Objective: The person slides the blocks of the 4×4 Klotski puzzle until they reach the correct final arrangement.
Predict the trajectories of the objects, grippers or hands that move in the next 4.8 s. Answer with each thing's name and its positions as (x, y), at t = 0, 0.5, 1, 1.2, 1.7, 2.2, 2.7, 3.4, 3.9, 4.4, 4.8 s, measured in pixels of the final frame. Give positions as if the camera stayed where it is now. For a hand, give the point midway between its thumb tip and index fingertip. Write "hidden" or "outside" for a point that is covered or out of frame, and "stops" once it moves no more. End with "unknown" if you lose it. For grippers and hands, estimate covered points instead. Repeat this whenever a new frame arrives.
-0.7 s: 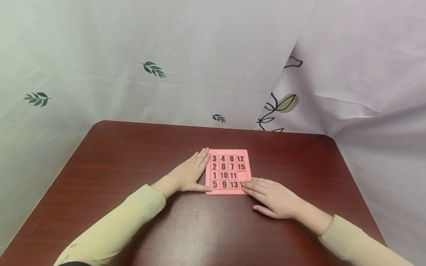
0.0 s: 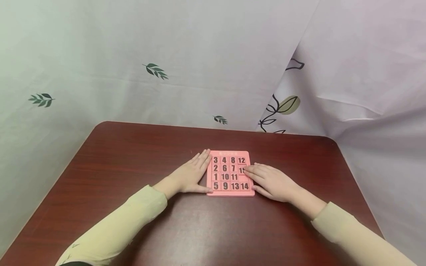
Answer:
pink number 8 tile: (233, 160) (233, 160) (233, 160) (233, 160) (233, 160) (234, 160) (242, 161) hidden hidden hidden hidden
pink number 12 tile: (242, 160) (242, 160) (242, 160) (242, 163) (243, 169) stops
right hand: (246, 182) (247, 183) (243, 168) (243, 171) (244, 177) (231, 169) (239, 169) (221, 169) (232, 171) (223, 170) (223, 174)

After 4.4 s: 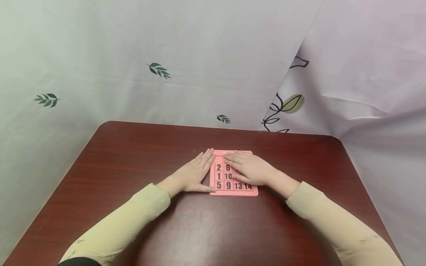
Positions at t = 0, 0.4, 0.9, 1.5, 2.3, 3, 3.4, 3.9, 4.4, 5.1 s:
pink number 1 tile: (219, 177) (219, 177) (219, 177) (219, 177) (218, 168) stops
pink number 5 tile: (219, 185) (219, 185) (219, 185) (219, 185) (219, 184) (219, 177) stops
pink number 9 tile: (228, 185) (228, 185) (228, 185) hidden hidden hidden (228, 185) (219, 185) stops
pink number 13 tile: (238, 186) (238, 186) (238, 186) hidden hidden hidden hidden hidden (237, 186) (229, 186)
right hand: (226, 169) (226, 173) (220, 171) (221, 191) (221, 197) (222, 190) (233, 198) (223, 199) (240, 200) (235, 201)

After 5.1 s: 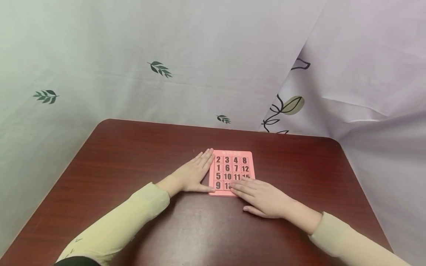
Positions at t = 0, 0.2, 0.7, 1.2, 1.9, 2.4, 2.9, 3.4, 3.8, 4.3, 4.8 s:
pink number 8 tile: (244, 160) (244, 160) (244, 160) (244, 160) (244, 160) (244, 160) (244, 160) (244, 160) (245, 162) (245, 166) (246, 169)
pink number 12 tile: (246, 169) (246, 169) (246, 169) (246, 169) (246, 169) (246, 168) (246, 175) stops
pink number 15 tile: (246, 177) (246, 177) (246, 177) (246, 177) (247, 186) stops
right hand: (235, 201) (244, 200) (245, 201) (245, 191) (248, 199) (247, 181) (246, 187) (247, 190) (244, 172) (244, 178) (242, 177)

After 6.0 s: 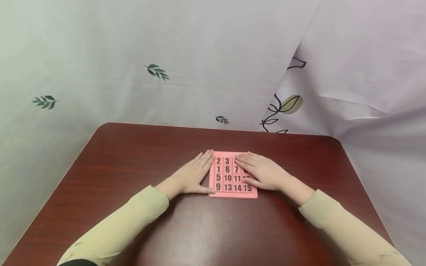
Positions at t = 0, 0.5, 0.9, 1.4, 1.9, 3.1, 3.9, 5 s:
right hand: (237, 172) (237, 172) (236, 172) (243, 172) (225, 171) (218, 171) (224, 176) (221, 176)

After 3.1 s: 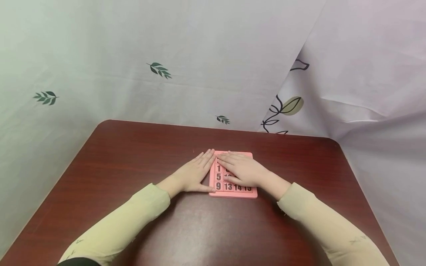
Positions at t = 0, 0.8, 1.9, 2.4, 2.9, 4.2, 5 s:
pink number 1 tile: (218, 169) (218, 169) (219, 161) stops
pink number 5 tile: (218, 177) (218, 177) (218, 177) (219, 176) (220, 168) stops
pink number 13 tile: (228, 187) (228, 187) (228, 187) (228, 187) (228, 187) (228, 187) (219, 186)
right hand: (218, 170) (224, 176) (221, 176) (220, 187) (219, 177) (227, 195) (224, 198)

